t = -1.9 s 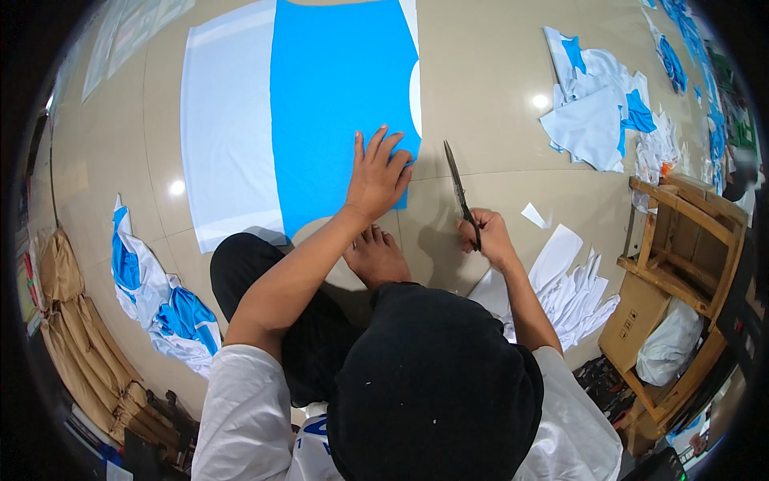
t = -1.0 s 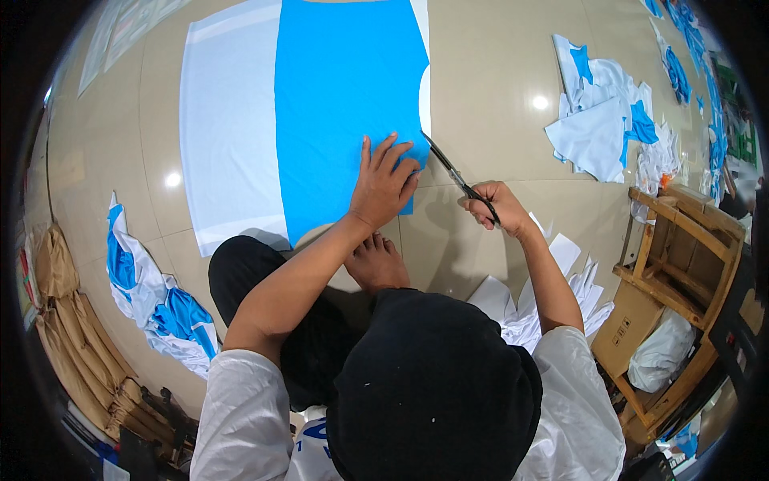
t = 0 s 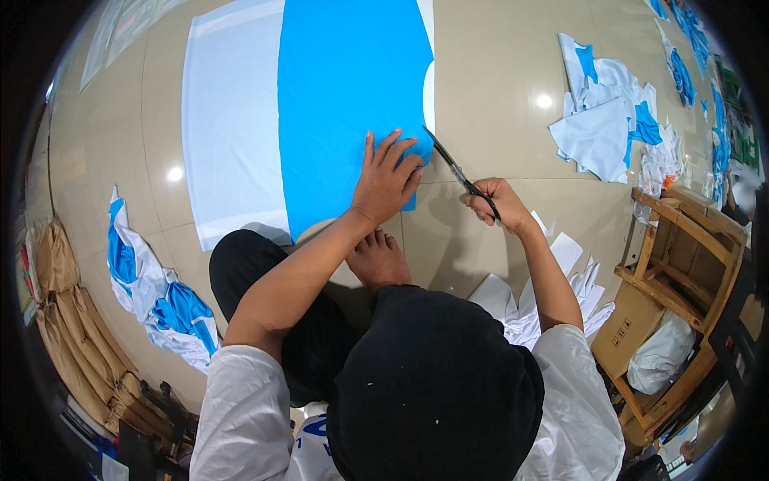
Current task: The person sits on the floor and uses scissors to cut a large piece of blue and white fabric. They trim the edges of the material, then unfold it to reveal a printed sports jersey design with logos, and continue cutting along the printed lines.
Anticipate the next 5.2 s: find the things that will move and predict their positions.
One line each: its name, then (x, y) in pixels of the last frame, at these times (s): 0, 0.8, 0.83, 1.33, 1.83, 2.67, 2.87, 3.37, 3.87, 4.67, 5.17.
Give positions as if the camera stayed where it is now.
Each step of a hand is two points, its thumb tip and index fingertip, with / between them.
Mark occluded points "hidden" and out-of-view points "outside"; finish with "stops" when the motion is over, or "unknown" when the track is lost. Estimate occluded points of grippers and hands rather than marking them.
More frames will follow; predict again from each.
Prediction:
black scissors: (463, 179) (461, 181) (461, 180) (458, 185) (455, 185) (452, 183) (449, 180) (446, 179) (444, 178) (438, 181) (437, 179)
right hand: (469, 201)/(474, 209) (468, 204)/(477, 212) (469, 205)/(475, 212) (462, 207)/(471, 216) (457, 210)/(465, 219) (449, 204)/(458, 216) (445, 198)/(453, 211) (442, 198)/(449, 210) (440, 199)/(445, 209) (432, 203)/(436, 212) (432, 201)/(437, 213)

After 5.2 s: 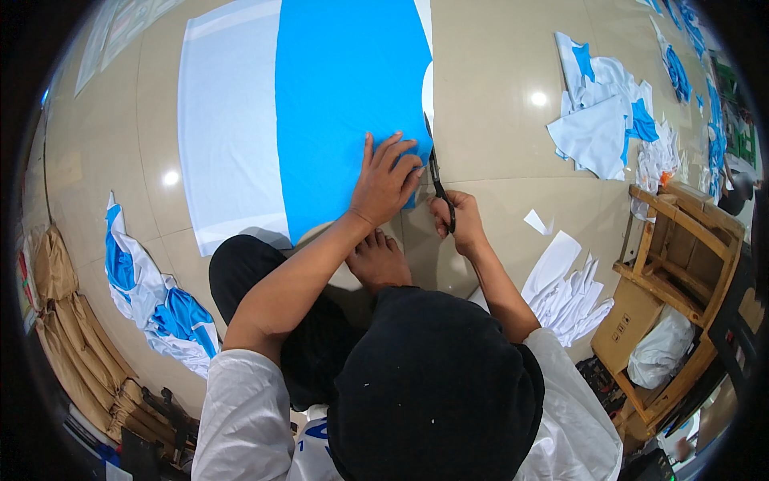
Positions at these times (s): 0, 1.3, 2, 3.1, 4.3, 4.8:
black scissors: (436, 179) (435, 172) (433, 170) (429, 163) (425, 160) (426, 152)
right hand: (431, 202)/(436, 214) (426, 191)/(434, 204) (423, 188)/(430, 201) (419, 176)/(426, 193) (415, 178)/(421, 193) (412, 163)/(417, 180)

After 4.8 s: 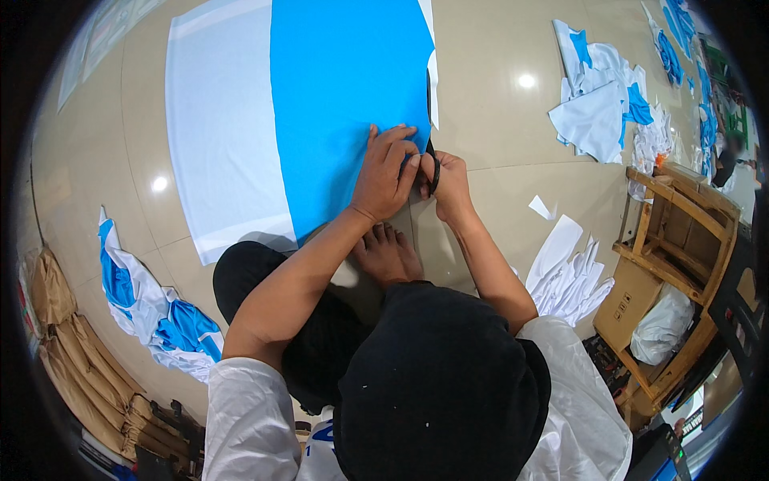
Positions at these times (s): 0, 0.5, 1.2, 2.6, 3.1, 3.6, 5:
black scissors: (430, 142) (428, 141) (428, 134) (425, 126) (425, 120) (423, 114) (414, 105)
right hand: (417, 154)/(423, 171) (415, 153)/(417, 170) (418, 147)/(420, 164) (413, 131)/(412, 152) (405, 136)/(407, 150) (407, 126)/(406, 142) (404, 111)/(394, 128)

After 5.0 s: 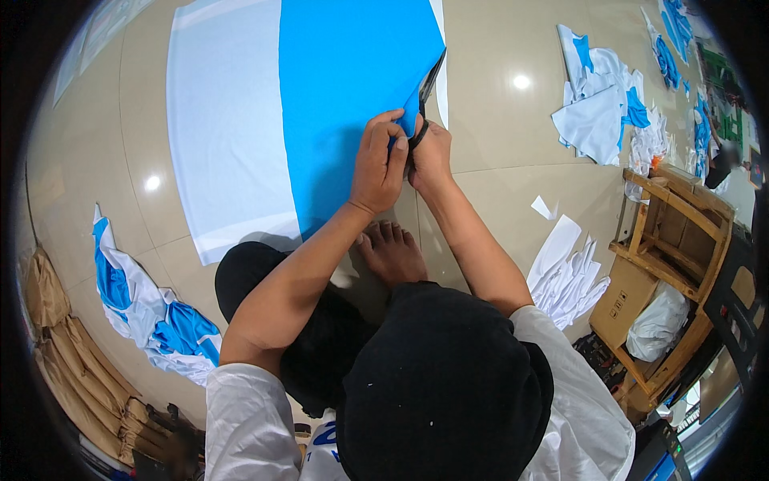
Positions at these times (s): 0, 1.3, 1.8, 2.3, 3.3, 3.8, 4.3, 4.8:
black scissors: (423, 105) (420, 96) (440, 117) (539, 222) (452, 177) stops
blue and white fabric panel: (310, 114) (309, 116) (313, 112) (324, 119) stops
curved white fabric scrap: (442, 93) (442, 93) (455, 88) (573, 202) stops
left hand: (402, 137)/(402, 132) (399, 134)/(399, 129) (417, 152)/(415, 146) (425, 218)/(426, 208) (430, 154)/(431, 149) stops
right hand: (413, 110)/(403, 127) (408, 97)/(400, 114) (429, 127)/(426, 141) (525, 222)/(522, 230) (443, 199)/(446, 214) (440, 192)/(442, 205) stops

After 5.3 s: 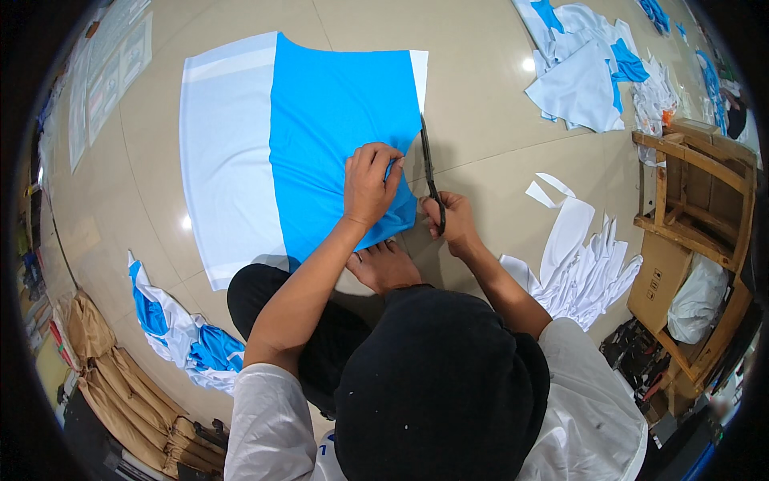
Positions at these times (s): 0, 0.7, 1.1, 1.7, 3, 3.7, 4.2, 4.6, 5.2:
black scissors: (430, 179) (430, 164) (429, 164) (429, 157) (427, 143) (427, 141) (425, 132) (426, 131) (424, 125)
right hand: (421, 200)/(427, 212) (423, 185)/(427, 196) (423, 188)/(427, 197) (423, 177)/(427, 190) (420, 163)/(424, 177) (420, 164)/(424, 176) (418, 152)/(423, 165) (418, 152)/(422, 164) (416, 144)/(421, 156)

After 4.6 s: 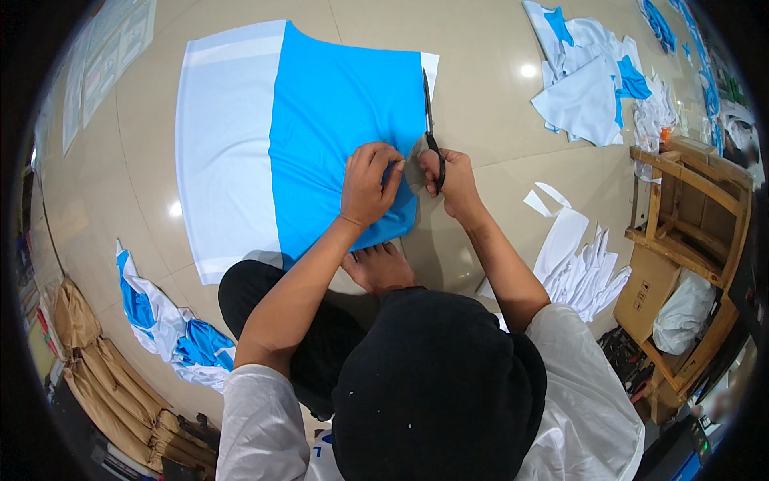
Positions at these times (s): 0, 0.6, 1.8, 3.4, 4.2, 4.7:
black scissors: (430, 133) (429, 127) (429, 114) (430, 105) (520, 219) (528, 247)
blue and white fabric panel: (299, 148) (299, 148) (300, 147) (299, 148) (263, 148) (302, 162)
triangular white fabric scrap: (431, 70) (431, 70) (431, 70) (431, 70) (538, 191) hidden
left hand: (400, 164)/(400, 157) (400, 164)/(400, 158) (401, 164)/(399, 158) (401, 163)/(399, 158) (271, 137)/(248, 134) (319, 152)/(309, 147)
right hand: (422, 154)/(424, 166) (419, 146)/(424, 158) (419, 133)/(425, 146) (423, 126)/(427, 137) (504, 231)/(511, 248) (508, 262)/(523, 270)

